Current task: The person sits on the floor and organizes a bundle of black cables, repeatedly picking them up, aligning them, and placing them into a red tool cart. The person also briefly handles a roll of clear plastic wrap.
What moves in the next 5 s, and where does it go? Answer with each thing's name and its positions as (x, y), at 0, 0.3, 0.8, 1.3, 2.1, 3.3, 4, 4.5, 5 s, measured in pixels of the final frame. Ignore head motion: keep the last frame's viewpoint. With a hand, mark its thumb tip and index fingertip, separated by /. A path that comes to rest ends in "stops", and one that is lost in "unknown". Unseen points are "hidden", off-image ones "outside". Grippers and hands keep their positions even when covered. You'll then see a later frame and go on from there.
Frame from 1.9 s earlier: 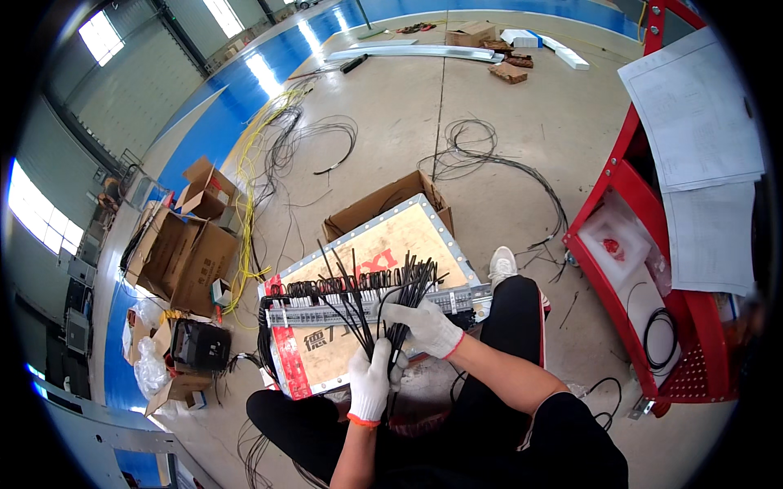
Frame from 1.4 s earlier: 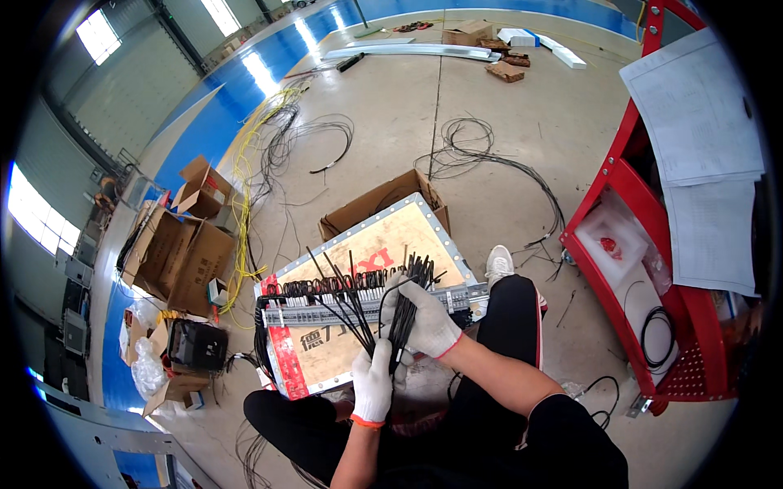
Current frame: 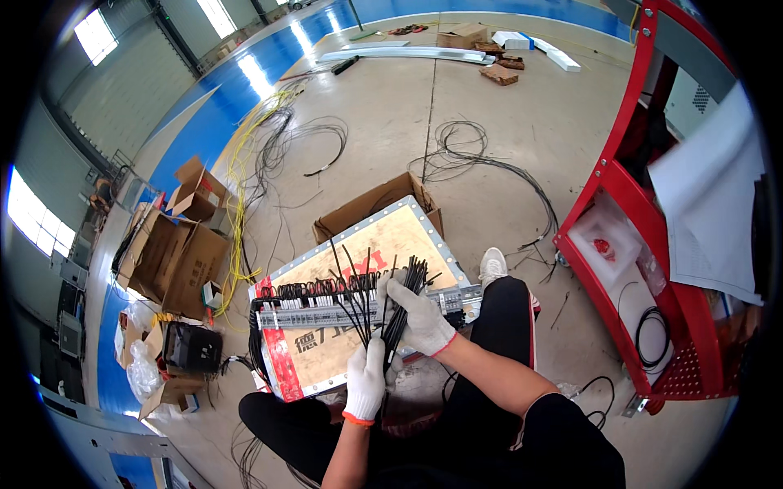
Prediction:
bundle of black cables: (388, 334) (388, 334) (391, 335) (392, 337) (394, 336) (399, 337) (288, 354) (313, 367) (334, 369)
left hand: (374, 337)/(394, 356) (378, 337)/(394, 353) (377, 339)/(396, 337) (371, 340)/(396, 352) (379, 342)/(397, 346) (394, 346)/(406, 367) (296, 356)/(309, 367) (305, 370)/(329, 381) (325, 372)/(346, 371)
right hand: (390, 281)/(384, 286) (385, 287)/(378, 286) (390, 283)/(375, 291) (387, 292)/(388, 297) (387, 288)/(374, 290) (385, 300)/(362, 299) (363, 341)/(363, 327) (343, 334)/(338, 334) (368, 373)/(362, 376)

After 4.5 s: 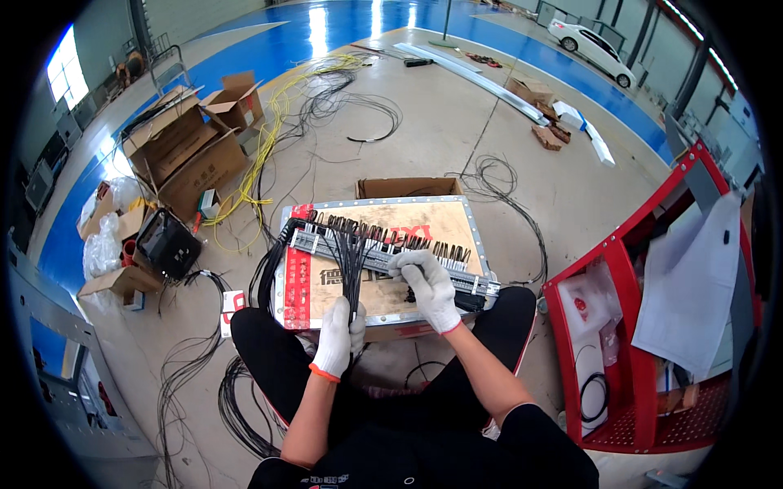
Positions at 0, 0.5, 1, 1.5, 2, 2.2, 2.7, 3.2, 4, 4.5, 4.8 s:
bundle of black cables: (351, 297) (372, 305) (389, 297) (384, 299) (392, 303) (387, 314) (387, 326) (380, 329) (384, 325) (390, 311) (396, 312)
left hand: (341, 297)/(360, 316) (364, 305)/(382, 310) (380, 316)/(380, 300) (378, 316)/(378, 300) (385, 310)/(389, 301) (379, 311)/(396, 309) (382, 328)/(398, 332) (375, 356)/(380, 362) (379, 356)/(387, 359) (386, 304)/(399, 316) (386, 308)/(404, 322)
right hand: (403, 273)/(396, 273) (411, 314)/(406, 316) (393, 301)/(388, 293) (385, 311)/(381, 305) (397, 307)/(395, 310) (424, 291)/(418, 292) (394, 286)/(382, 295) (392, 304)/(383, 309) (387, 290)/(375, 299) (398, 285)/(383, 286) (397, 281)/(389, 283)

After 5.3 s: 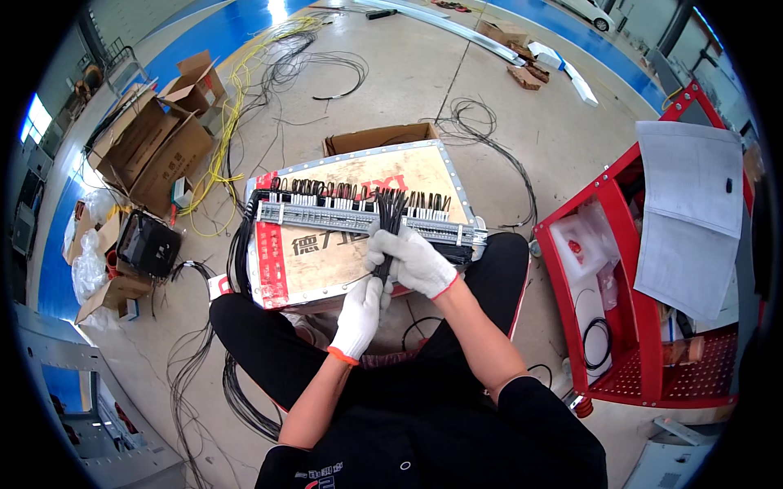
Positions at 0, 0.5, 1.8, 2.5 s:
bundle of black cables: (380, 274) (392, 284) (375, 271) (287, 280)
left hand: (377, 278)/(388, 288) (388, 283)/(405, 288) (379, 286)/(363, 285) (301, 274)/(302, 266)
right hand: (377, 229)/(379, 241) (391, 213)/(392, 251) (386, 278)/(379, 279) (430, 261)/(430, 221)

